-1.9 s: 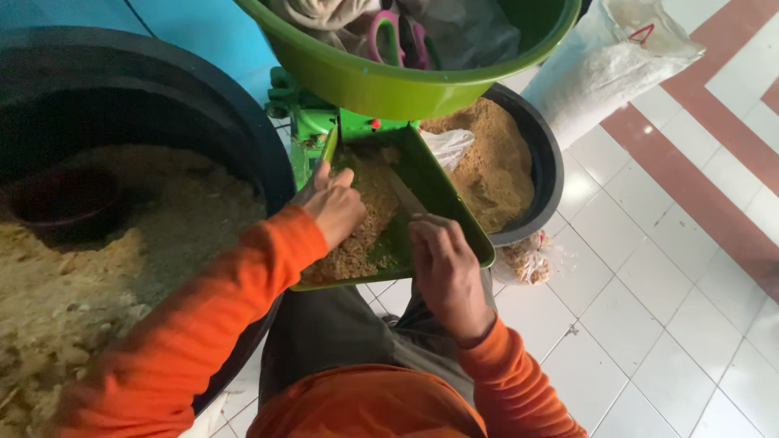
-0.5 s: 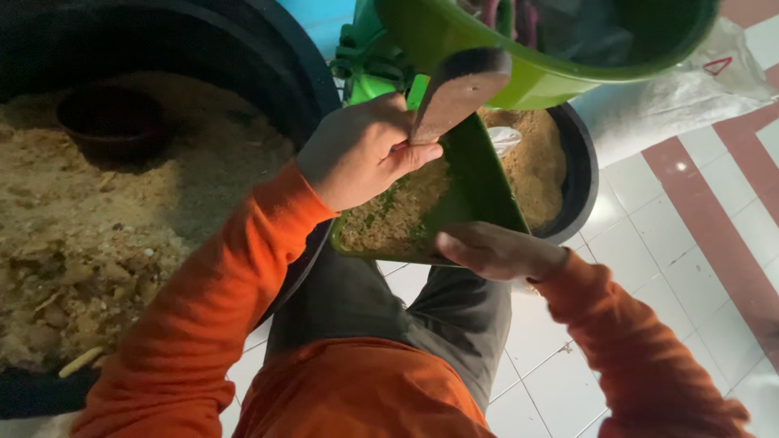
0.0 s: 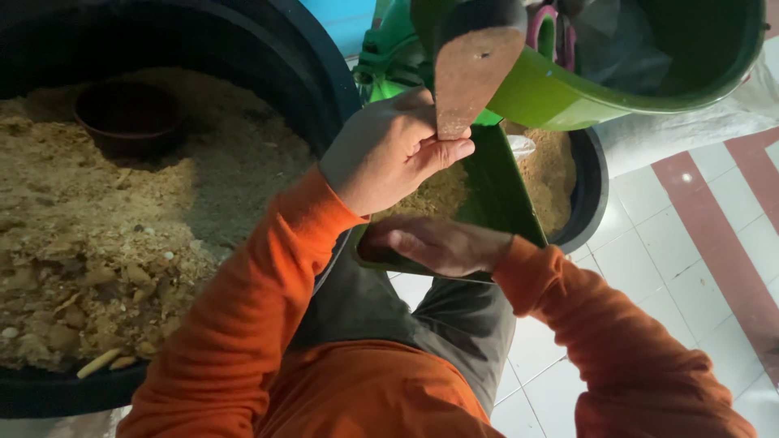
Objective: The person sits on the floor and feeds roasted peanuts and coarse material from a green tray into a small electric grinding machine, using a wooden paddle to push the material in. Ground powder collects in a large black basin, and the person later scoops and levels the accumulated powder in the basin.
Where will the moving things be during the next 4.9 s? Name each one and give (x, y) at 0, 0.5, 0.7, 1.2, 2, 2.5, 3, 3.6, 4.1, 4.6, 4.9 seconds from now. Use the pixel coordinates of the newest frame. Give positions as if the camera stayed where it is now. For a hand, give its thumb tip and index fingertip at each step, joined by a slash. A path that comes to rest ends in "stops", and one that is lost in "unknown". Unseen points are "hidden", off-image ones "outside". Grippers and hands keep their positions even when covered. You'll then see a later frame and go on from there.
wooden paddle: (465, 88) (404, 102) (393, 112) (406, 133) (497, 210) (497, 216) (514, 214) (572, 284) (505, 216) (512, 214) (535, 250)
left hand: (470, 149)/(458, 134) (442, 150)/(434, 143) (438, 150)/(429, 142) (443, 163)/(437, 155) (457, 196)/(451, 187) (431, 224)/(425, 212) (432, 233)/(425, 227) (425, 227)/(433, 224) (432, 230)/(416, 228) stops
right hand: (395, 231)/(370, 234) (412, 215)/(391, 181) (431, 196)/(430, 165) (431, 183)/(453, 151) (496, 245)/(505, 205) (517, 258)/(551, 253) (532, 257)/(558, 257) (623, 352)/(675, 355) (505, 257)/(527, 257) (524, 269)/(540, 268) (566, 308)/(588, 311)

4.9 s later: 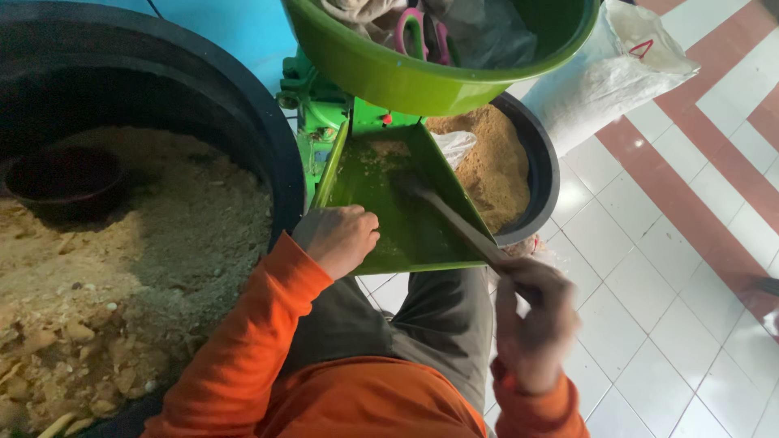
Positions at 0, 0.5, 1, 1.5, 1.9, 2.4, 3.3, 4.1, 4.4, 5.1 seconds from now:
wooden paddle: (465, 229) (428, 204) (440, 205) (443, 208) (433, 210) (440, 196) (419, 175) (192, 127) stops
small dark red bowl: (65, 184) (65, 184) (65, 184) (65, 184) (65, 184) (65, 184) (65, 184) (87, 179) (51, 175) (43, 206)
left hand: (377, 235)/(365, 233) (373, 233)/(365, 235) (372, 230)/(362, 232) (364, 230)/(367, 226) (364, 231)/(367, 229) (373, 223)/(365, 228) (54, 386)/(29, 382) (54, 369)/outside (60, 375)/outside (98, 367)/outside
right hand: (503, 277)/(520, 275) (436, 237)/(444, 230) (458, 242)/(465, 236) (466, 253)/(472, 244) (452, 245)/(457, 240) (516, 248)/(521, 244) (488, 220)/(493, 207) (114, 173)/(149, 176) (87, 156)/(61, 122) (103, 208)/(14, 201)

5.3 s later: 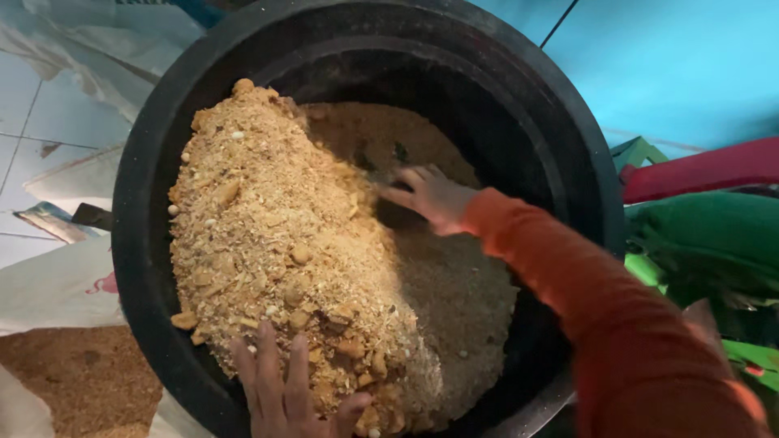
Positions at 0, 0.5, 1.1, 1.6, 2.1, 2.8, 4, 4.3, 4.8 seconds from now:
small dark red bowl: (402, 201) (342, 139) (400, 116) (459, 211) (384, 164) (462, 229) (565, 258) (684, 379) outside
left hand: (361, 394)/(295, 341) (338, 376)/(317, 348) (356, 387)/(292, 334) (357, 394)/(294, 344) (338, 374)/(300, 339) (340, 373)/(304, 332) (566, 240)/(512, 169) (686, 318)/(620, 235) outside/(762, 371)
right hand: (430, 227)/(374, 188) (366, 179)/(330, 126) (432, 130)/(379, 109) (470, 234)/(450, 187) (412, 168)/(362, 140) (482, 235)/(456, 205) (634, 220)/(578, 211) (764, 338)/(670, 289) outside

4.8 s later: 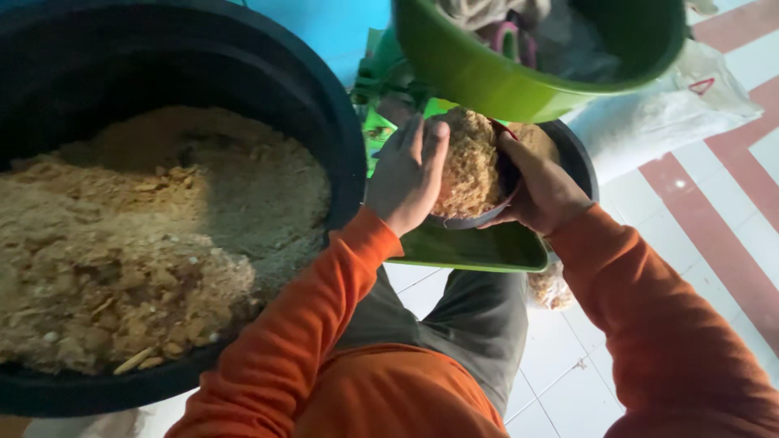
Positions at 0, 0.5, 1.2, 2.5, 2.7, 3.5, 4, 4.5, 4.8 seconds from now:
wooden paddle: (453, 138) (453, 138) (453, 138) (453, 138) (453, 138) (565, 218) (519, 212) (516, 202) (509, 198)
small dark red bowl: (472, 176) (488, 180) (478, 181) (320, 123) (241, 119) (180, 149) stops
left hand: (440, 137)/(423, 116) (436, 138)/(443, 143) (409, 157)/(425, 157) (269, 138)/(259, 115) (210, 144)/(181, 138) (431, 214)/(438, 188) (409, 207)/(420, 190) (408, 183)/(409, 184) (401, 177)/(403, 174)
right hand: (505, 133)/(476, 136) (481, 182)/(507, 137) (481, 226)/(500, 177) (578, 179)/(644, 143) (627, 174)/(642, 179) (615, 232)/(647, 249) (537, 244)/(569, 245) (541, 242)/(573, 238) (519, 231)/(553, 229)

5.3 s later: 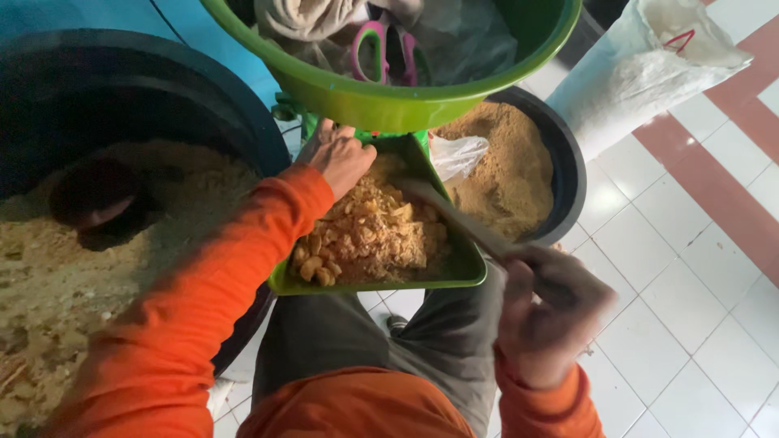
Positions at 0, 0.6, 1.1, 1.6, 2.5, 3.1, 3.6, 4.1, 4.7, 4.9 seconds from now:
wooden paddle: (481, 236) (456, 224) (457, 229) (447, 212) (424, 211) (426, 214) (457, 231) (436, 225) (430, 217) (424, 219)
left hand: (355, 159)/(354, 159) (343, 157)/(343, 160) (342, 168)/(341, 168) (346, 175)/(345, 168) (314, 189)/(315, 194) (307, 186)/(304, 192) (321, 185)/(341, 178) (316, 226)/(326, 222) (308, 228)/(308, 234) (306, 228)/(308, 233)
right hand: (510, 254)/(548, 258) (477, 253)/(507, 255) (470, 249)/(501, 252) (459, 240)/(487, 242) (446, 244)/(475, 248) (436, 243)/(463, 244) (473, 247)/(502, 252) (458, 251)/(481, 254) (448, 249)/(476, 249) (441, 248)/(472, 247)

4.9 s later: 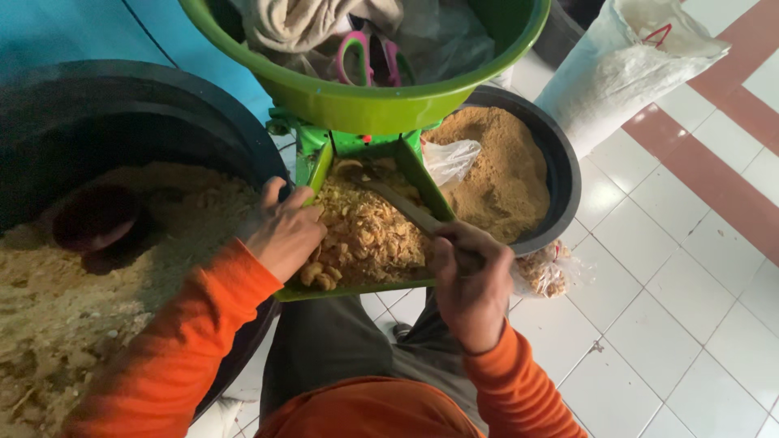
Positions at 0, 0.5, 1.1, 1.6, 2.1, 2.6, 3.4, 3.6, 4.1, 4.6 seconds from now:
wooden paddle: (417, 215) (401, 209) (439, 226) (479, 245) (406, 215) (488, 250) (436, 228) (413, 211) (406, 218) (408, 223)
left hand: (305, 237)/(308, 242) (307, 234)/(305, 241) (315, 231)/(318, 235) (345, 172)/(339, 171) (322, 243)/(333, 231) (342, 229)/(363, 220) (337, 171)/(336, 175) (342, 166)/(338, 169) (319, 178)/(331, 173) (327, 221)/(333, 206)
right hand: (437, 245)/(467, 241) (415, 242)/(441, 236) (454, 252)/(480, 249) (521, 276)/(558, 282) (422, 251)/(444, 247) (539, 278)/(582, 286) (450, 257)/(478, 256) (440, 253)/(465, 247) (427, 247)/(451, 244) (423, 251)/(445, 251)

